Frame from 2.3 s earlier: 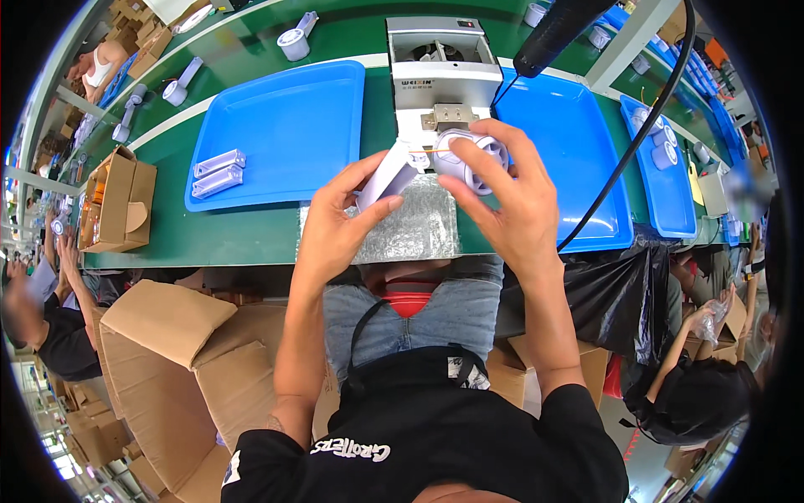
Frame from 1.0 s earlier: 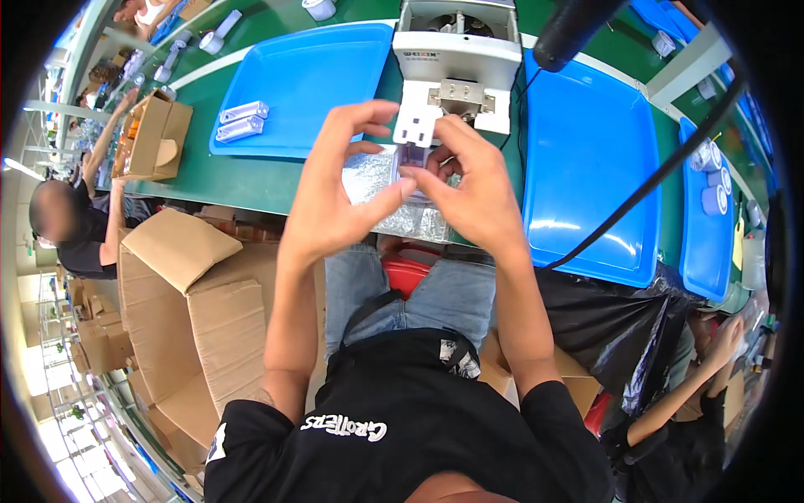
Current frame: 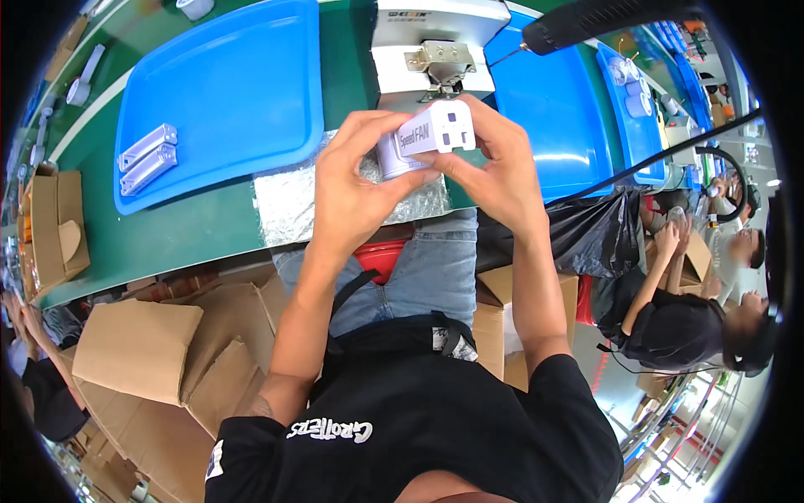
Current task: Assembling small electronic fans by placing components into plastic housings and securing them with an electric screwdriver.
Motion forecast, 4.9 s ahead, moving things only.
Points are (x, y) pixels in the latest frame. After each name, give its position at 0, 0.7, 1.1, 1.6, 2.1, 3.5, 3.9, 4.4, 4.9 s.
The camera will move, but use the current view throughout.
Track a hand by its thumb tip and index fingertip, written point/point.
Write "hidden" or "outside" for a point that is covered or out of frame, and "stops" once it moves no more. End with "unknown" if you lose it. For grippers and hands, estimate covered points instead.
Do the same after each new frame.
lavender fan handle: (435, 131) (432, 148) (433, 120) (414, 112) (413, 132) (399, 103) (407, 101) (412, 101) (395, 105)
round lavender fan head: (400, 153) (397, 153) (403, 153) (398, 153) (407, 168) (396, 148) stops
black electric screwdriver: (590, 18) (590, 18) (590, 18) (590, 18) (590, 18) (580, 38) (619, 98) (572, 81) (617, 35)
left hand: (428, 176)/(412, 123) (423, 178)/(410, 113) (424, 173)/(410, 116) (405, 169)/(396, 119) (414, 183)/(400, 131) (409, 173)/(386, 114) stops
right hand: (426, 154)/(430, 118) (419, 151)/(417, 110) (416, 148)/(413, 109) (406, 176)/(403, 150) (430, 217)/(422, 209) unknown

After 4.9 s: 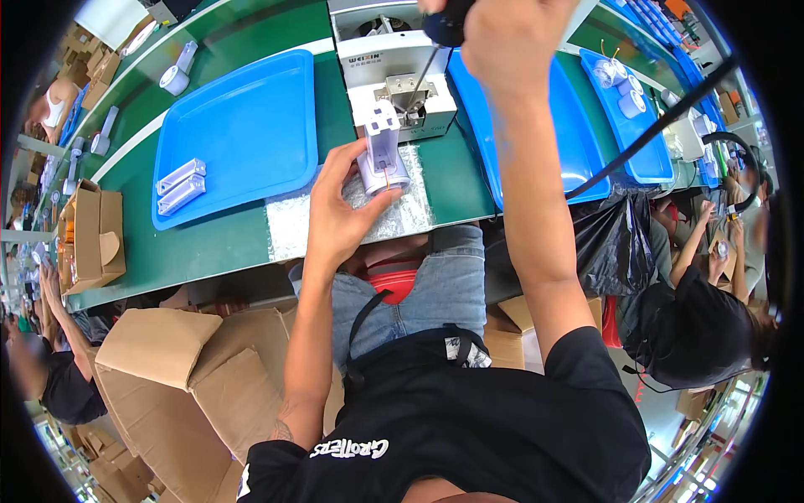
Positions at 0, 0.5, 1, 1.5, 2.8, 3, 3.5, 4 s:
lavender fan handle: (382, 136) (389, 132) (389, 133) (387, 134) (389, 131) (389, 131) (388, 130) (335, 121)
round lavender fan head: (383, 172) (386, 171) (383, 173) (381, 173) (385, 172) (385, 172) (381, 172) (364, 170)
black electric screwdriver: (450, 19) (492, 43) (450, 59) (440, 67) (484, 58) (451, 58) (435, 68) (635, 91)
right hand: outside outside outside outside outside outside outside (636, 116)/(588, 16)

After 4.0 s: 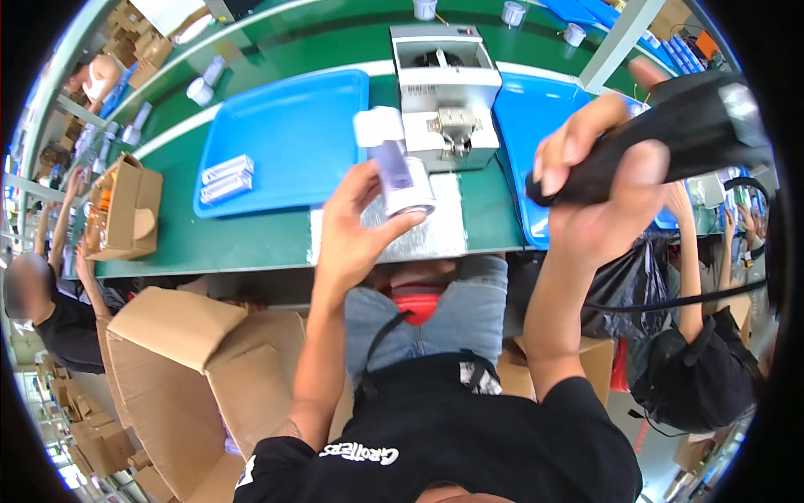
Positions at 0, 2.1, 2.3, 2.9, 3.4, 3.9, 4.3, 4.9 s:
lavender fan handle: (384, 145) (309, 33) stops
round lavender fan head: (407, 192) (302, 55) stops
black electric screwdriver: (653, 136) (525, 89) stops
lavender fan handle: (226, 189) (223, 187) (304, 207) (338, 218) (375, 185) (378, 193) (377, 196) (426, 184)
round lavender fan head: hidden (664, 149) (664, 149) (654, 158) (594, 251) (462, 197) (450, 207) (455, 197)
round lavender fan head: hidden (677, 171) (677, 171) (653, 187) (659, 195) stops
left hand: (419, 212)/(392, 158) (199, 182)/(190, 168) (288, 202)/(280, 175) (327, 222)/(323, 189) (384, 187)/(378, 160) (393, 204)/(382, 169) (384, 211)/(377, 176) (427, 184)/(455, 134)
right hand: (646, 162)/(614, 69) (668, 212)/(675, 215) (653, 159)/(674, 154) (642, 159)/(659, 151) (588, 303)/(637, 237) (483, 229)/(481, 181) (473, 234)/(452, 198) (435, 216)/(448, 168)

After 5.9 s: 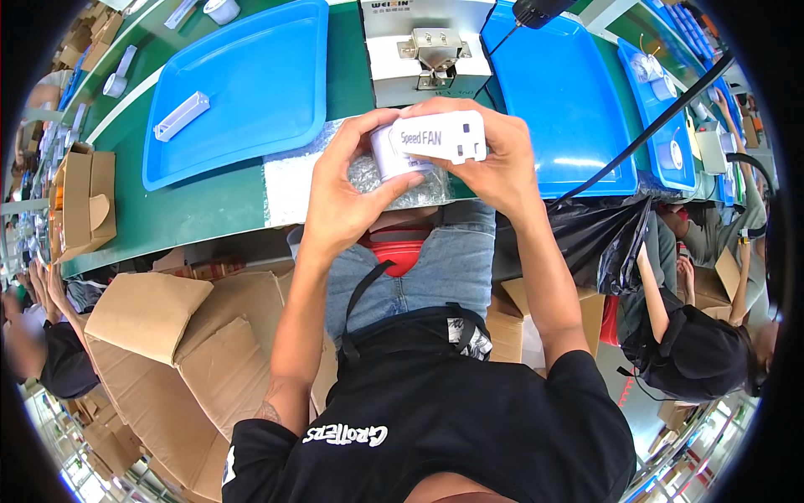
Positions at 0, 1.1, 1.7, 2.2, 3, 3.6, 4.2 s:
black electric screwdriver: (540, 10) (540, 10) (540, 10) (623, 24) (596, 6) (480, 8) outside
lavender fan handle: (437, 137) (415, 117) (416, 119) (392, 101) (410, 93) (411, 94) (400, 97)
round lavender fan head: (400, 151) (399, 157) (412, 159) (397, 140) (391, 137) (387, 138) (394, 140)
left hand: (418, 181)/(397, 118) (405, 169)/(392, 121) (425, 182)/(404, 130) (413, 165)/(388, 109) stops
right hand: (425, 150)/(418, 114) (405, 170)/(407, 147) outside unknown

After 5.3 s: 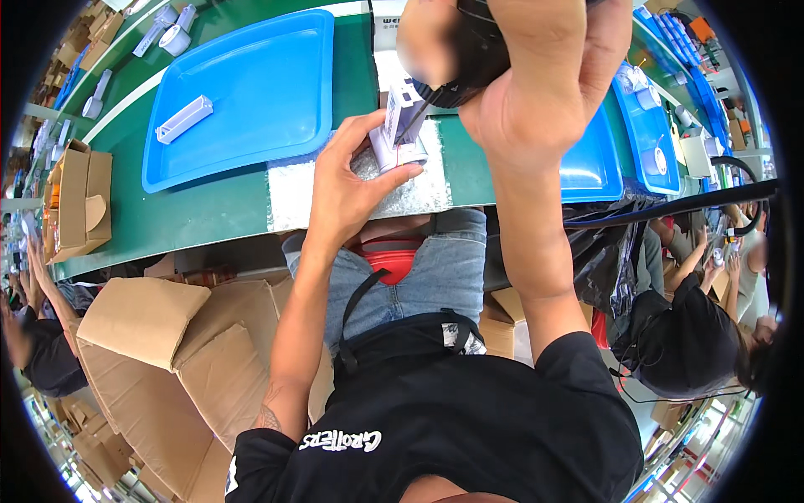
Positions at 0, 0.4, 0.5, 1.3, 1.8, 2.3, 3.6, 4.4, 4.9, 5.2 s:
black electric screwdriver: (480, 50) (521, 49) (635, 40) (589, 57) (523, 39) (481, 44) (605, 6) stops
lavender fan handle: (406, 111) (401, 108) (411, 104) (409, 103) (413, 105) (409, 109) outside stops
round lavender fan head: (398, 150) (396, 148) (406, 147) (399, 146) (401, 146) (403, 146) outside stops
lavender fan handle: (185, 119) (185, 119) (185, 119) (185, 119) (185, 119) (185, 119) (185, 119) (184, 111) (335, 106) (359, 119)
round lavender fan head: (655, 162) (655, 162) (655, 162) (655, 162) (655, 162) (655, 162) (655, 162) (655, 162) (678, 160) (538, 270)
left hand: (418, 172)/(394, 120) (413, 170)/(389, 122) (421, 171)/(398, 120) (420, 167)/(395, 116) (421, 170)/(396, 117) (421, 170)/(396, 120) (249, 37)/(233, 28) (186, 111)/(174, 97) (294, 133)/(314, 114) (341, 134)/(372, 117)

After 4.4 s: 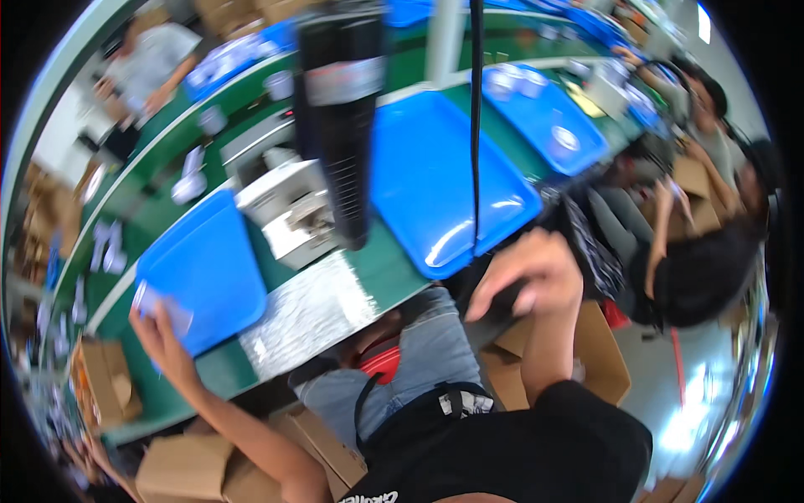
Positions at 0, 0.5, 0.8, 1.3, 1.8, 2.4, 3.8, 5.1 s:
lavender fan handle: (161, 308) (247, 289) (263, 296) (254, 319) (258, 309) (295, 272) (312, 265) (309, 271)
round lavender fan head: (562, 141) (583, 126) (449, 343) (362, 241) (343, 274) (322, 284) (322, 293) (320, 301)
left hand: (163, 304)/(150, 293) (238, 311)/(249, 287) (264, 304)/(287, 274) (262, 314)/(259, 295) (258, 300)/(258, 281) (316, 286)/(304, 257) (340, 297)/(311, 267) (332, 313)/(302, 277)
right hand: (519, 300)/(487, 283) (582, 132)/(592, 117) (469, 374)/(433, 286) (395, 260)/(342, 255) (359, 298)/(324, 281) (325, 283)/(312, 253) (333, 307)/(318, 278) (328, 299)/(336, 292)

